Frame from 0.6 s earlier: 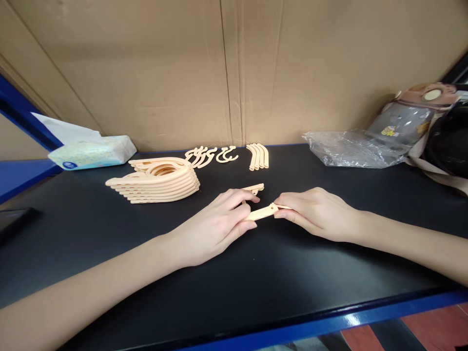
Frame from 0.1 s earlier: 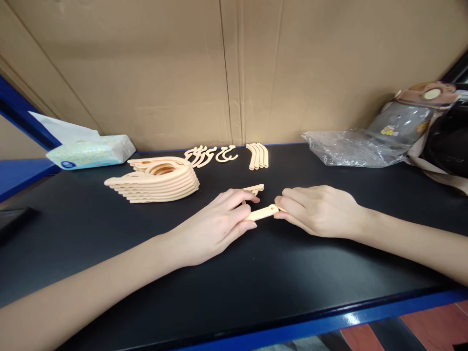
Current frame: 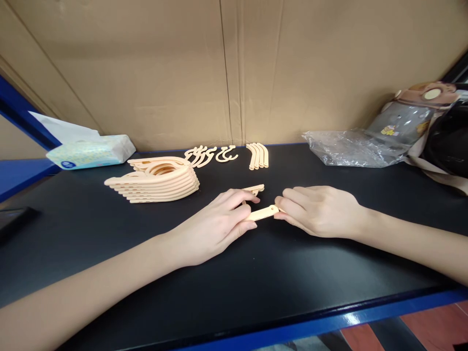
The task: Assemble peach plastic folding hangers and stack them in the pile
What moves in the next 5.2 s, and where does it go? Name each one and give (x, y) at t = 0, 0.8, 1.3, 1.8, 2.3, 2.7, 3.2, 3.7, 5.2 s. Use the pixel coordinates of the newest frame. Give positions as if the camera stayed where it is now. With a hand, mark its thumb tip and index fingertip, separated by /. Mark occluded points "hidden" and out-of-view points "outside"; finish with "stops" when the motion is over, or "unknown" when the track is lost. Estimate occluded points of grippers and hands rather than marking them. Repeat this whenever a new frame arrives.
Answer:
peach plastic folding hanger: (250, 206) (250, 208) (241, 211) (241, 212) (243, 213) (245, 211) (247, 210) (248, 209) (258, 213)
left hand: (252, 223)/(251, 228) (254, 226)/(249, 232) (239, 208)/(247, 203) (238, 204)/(244, 194) (242, 207)/(247, 197) (242, 209)/(247, 198) (246, 215)/(249, 202) (249, 215)/(250, 200) (248, 230)/(260, 197)
right hand: (276, 214)/(286, 211) (276, 217)/(283, 214) (280, 228)/(278, 232) (278, 226)/(266, 233) (276, 247)/(261, 237) (277, 240)/(258, 230) (280, 231)/(259, 232) (275, 224)/(261, 221) (275, 232)/(255, 204)

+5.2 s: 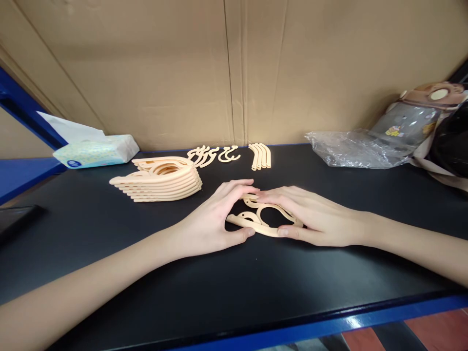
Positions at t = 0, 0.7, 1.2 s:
left hand: (251, 230)/(263, 197) (253, 226)/(261, 190) (252, 225)/(260, 188)
right hand: (278, 232)/(258, 204) (278, 206)/(272, 187) (278, 200)/(289, 210)

